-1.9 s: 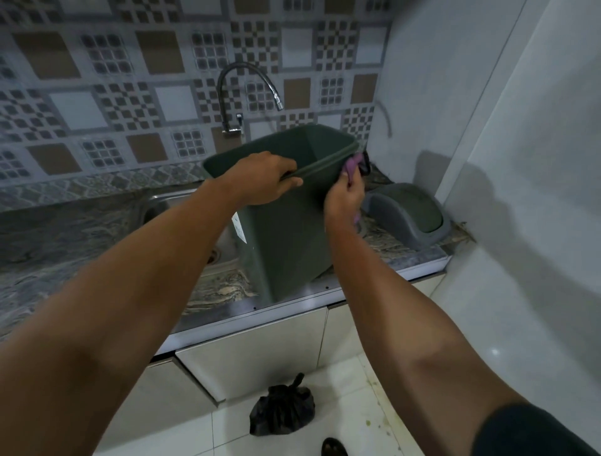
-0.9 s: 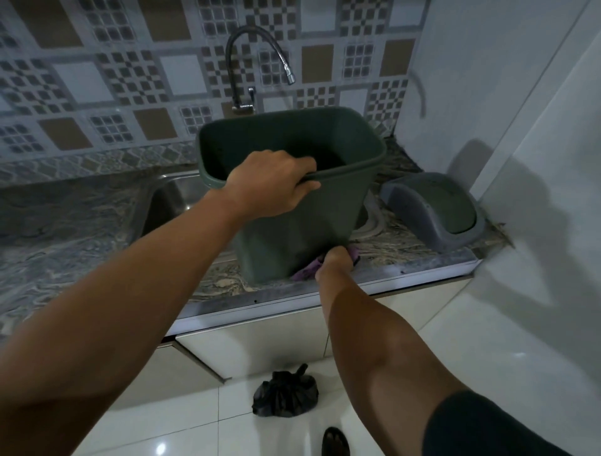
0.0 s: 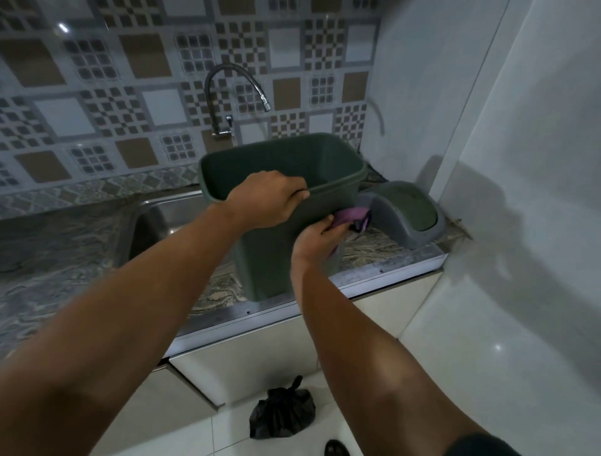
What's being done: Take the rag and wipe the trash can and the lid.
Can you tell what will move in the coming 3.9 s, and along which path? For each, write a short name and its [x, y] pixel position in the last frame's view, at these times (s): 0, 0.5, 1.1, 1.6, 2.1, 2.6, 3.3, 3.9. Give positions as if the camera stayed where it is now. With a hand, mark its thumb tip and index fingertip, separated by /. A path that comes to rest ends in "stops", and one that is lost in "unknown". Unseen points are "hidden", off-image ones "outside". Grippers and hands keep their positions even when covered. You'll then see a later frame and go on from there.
green plastic trash can: [285, 218] [288, 213] [278, 226] [289, 222] [313, 204] [298, 212] [289, 221] [283, 215]
purple rag: [351, 217] [354, 247] [348, 242] [354, 219] [307, 313] [288, 294] [307, 308] [314, 294]
left hand: [305, 191]/[298, 196] [285, 194]/[295, 188] [322, 218]/[311, 223] [342, 202]/[324, 216] [352, 216]/[333, 227] [347, 205]/[332, 210] [314, 216]/[304, 223] [275, 210]/[283, 206]
right hand: [330, 216]/[344, 217] [361, 203]/[348, 211] [358, 223]/[343, 225] [337, 232]/[339, 217] [326, 280]/[311, 285] [313, 271]/[299, 274] [331, 285]/[327, 273] [327, 245]/[316, 255]

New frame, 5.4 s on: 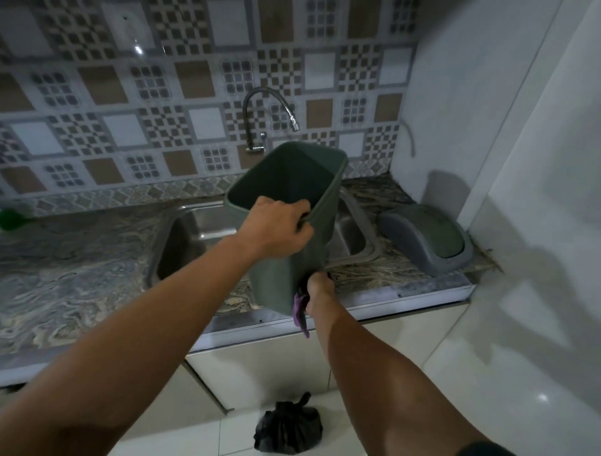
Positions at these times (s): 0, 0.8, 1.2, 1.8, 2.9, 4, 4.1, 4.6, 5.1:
green plastic trash can: [289, 221] [281, 233] [290, 222] [296, 222] [301, 222] [299, 222] [300, 219] [292, 229] [301, 237]
purple rag: [301, 307] [288, 310] [333, 199] [316, 282] [372, 241] [352, 271] [338, 294] [365, 232] [366, 224]
left hand: [311, 224]/[301, 221] [277, 233]/[267, 234] [300, 206]/[276, 217] [305, 232]/[299, 221] [319, 209]/[312, 204] [328, 218]/[310, 217] [326, 222]/[310, 218] [351, 234]/[327, 226] [309, 251]/[291, 234]
right hand: [321, 272]/[309, 277] [314, 268]/[302, 273] [320, 209]/[332, 196] [333, 256]/[323, 260] [360, 247]/[361, 235] [358, 253]/[348, 255] [353, 259]/[343, 260] [357, 245]/[354, 231] [345, 177]/[349, 189]

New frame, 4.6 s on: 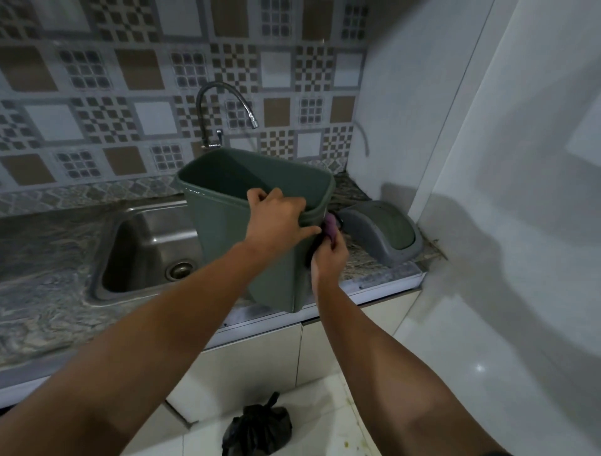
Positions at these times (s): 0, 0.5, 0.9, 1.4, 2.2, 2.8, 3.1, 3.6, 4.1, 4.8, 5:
green plastic trash can: [258, 226] [268, 234] [267, 236] [266, 214] [281, 232] [274, 230] [262, 216] [267, 214] [269, 225] [268, 210] [258, 214]
purple rag: [330, 227] [331, 218] [326, 217] [310, 177] [291, 265] [267, 264] [290, 244] [263, 254] [320, 175] [246, 191] [230, 194]
left hand: [317, 228]/[293, 221] [277, 247]/[258, 230] [249, 212]/[241, 210] [244, 200]/[256, 170] [239, 220]/[255, 191] [233, 212]/[249, 187] [217, 207]/[231, 177] [224, 206]/[238, 176] [240, 189]/[261, 173] [235, 153]/[237, 175] [228, 150]/[233, 168]
right hand: [322, 240]/[319, 226] [309, 172]/[313, 184] [309, 184]/[309, 189] [320, 183]/[308, 180] [294, 271]/[296, 267] [265, 278]/[271, 277] [247, 263]/[261, 275] [263, 261]/[261, 266] [332, 179]/[329, 171] [244, 178]/[243, 178] [224, 194]/[219, 190]

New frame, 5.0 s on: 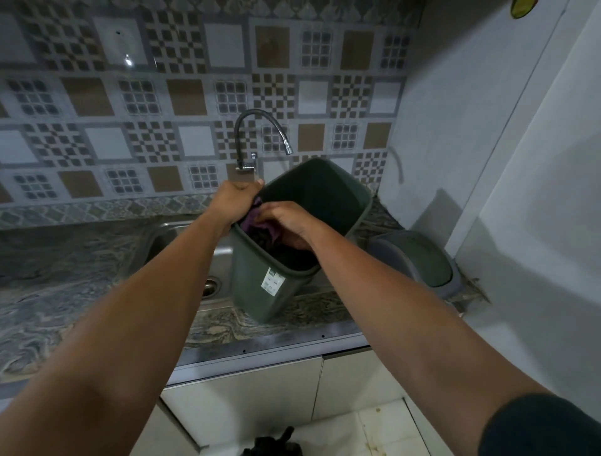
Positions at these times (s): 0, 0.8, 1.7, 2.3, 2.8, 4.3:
green plastic trash can: [286, 246] [283, 254] [289, 261] [286, 274] [346, 232] [377, 172]
purple rag: [260, 224] [300, 256] [302, 284] [401, 330] [416, 273] [419, 170]
left hand: [262, 181]/[265, 198] [254, 200]/[263, 190] [260, 211]/[272, 202] [243, 236]/[254, 217] [297, 189]/[305, 162] [361, 147]/[362, 136]
right hand: [254, 224]/[249, 220] [303, 255]/[312, 254] [289, 283]/[277, 285] [387, 301]/[400, 300] [392, 195]/[392, 211] [408, 141]/[412, 145]

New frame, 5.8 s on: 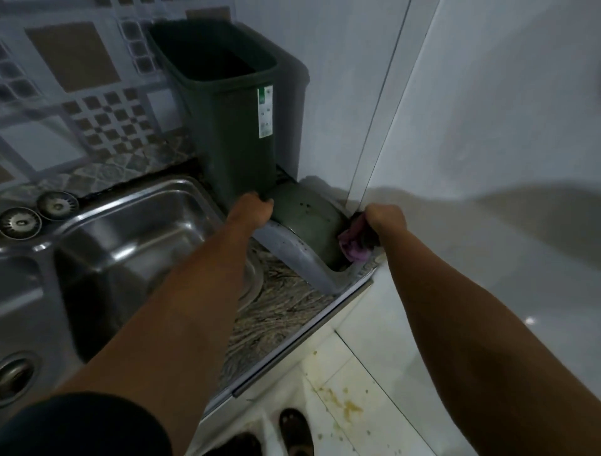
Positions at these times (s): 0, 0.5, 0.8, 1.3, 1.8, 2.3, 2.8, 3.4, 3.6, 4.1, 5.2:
gray and green swing lid: [308, 235] [307, 231] [301, 233] [307, 239] [268, 256] [254, 278] [257, 291] [256, 296] [246, 303] [241, 303] [242, 295]
purple rag: [358, 240] [362, 236] [360, 235] [362, 243] [330, 232] [313, 236] [248, 256] [273, 267] [265, 273] [249, 284] [262, 258]
left hand: [269, 198]/[258, 200] [277, 192]/[257, 196] [273, 198]/[248, 198] [269, 209]/[251, 210] [196, 239]/[201, 261] [199, 275]/[193, 298] [184, 299]/[205, 307] [187, 314]/[206, 320] [179, 303]/[206, 308] [182, 312]/[202, 313] [180, 310]/[197, 309]
right hand: [366, 214]/[368, 222] [375, 227]/[366, 228] [375, 230]/[362, 232] [362, 241]/[359, 242] [344, 225]/[338, 227] [327, 209]/[322, 215] [246, 254]/[243, 258] [261, 278]/[271, 259] [250, 281]/[263, 272] [233, 303]/[237, 276] [258, 265]/[259, 256]

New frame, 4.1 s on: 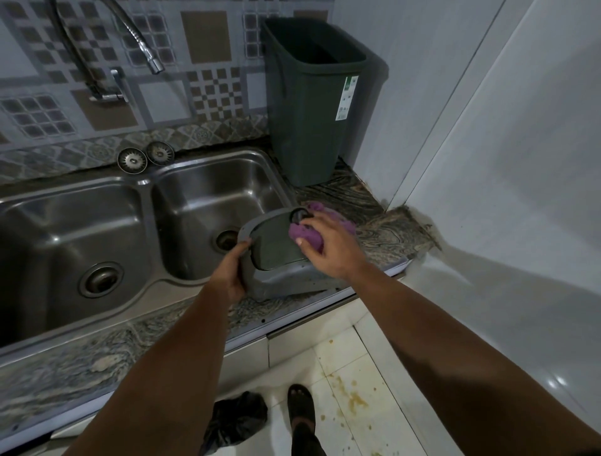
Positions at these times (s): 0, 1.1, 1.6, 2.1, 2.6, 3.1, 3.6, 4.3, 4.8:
gray and green swing lid: [296, 251] [298, 244] [297, 242] [299, 237] [304, 240] [304, 236] [302, 234] [306, 233] [299, 231]
purple rag: [313, 228] [324, 214] [296, 221] [275, 222] [289, 233] [286, 251] [317, 255] [331, 246] [310, 219]
left hand: [254, 243]/[266, 249] [252, 241]/[264, 245] [259, 242]/[268, 243] [260, 241]/[269, 241] [260, 240]/[271, 240] [258, 238]/[270, 239] [261, 243]/[273, 243] [264, 245]/[275, 244] [259, 233]/[270, 234]
right hand: [299, 239]/[303, 222] [321, 217]/[321, 212] [293, 231]/[295, 210] [271, 234]/[269, 219] [286, 248]/[284, 231] [284, 273]/[281, 247] [301, 258]/[322, 248] [322, 245]/[338, 245] [294, 240]/[295, 218]

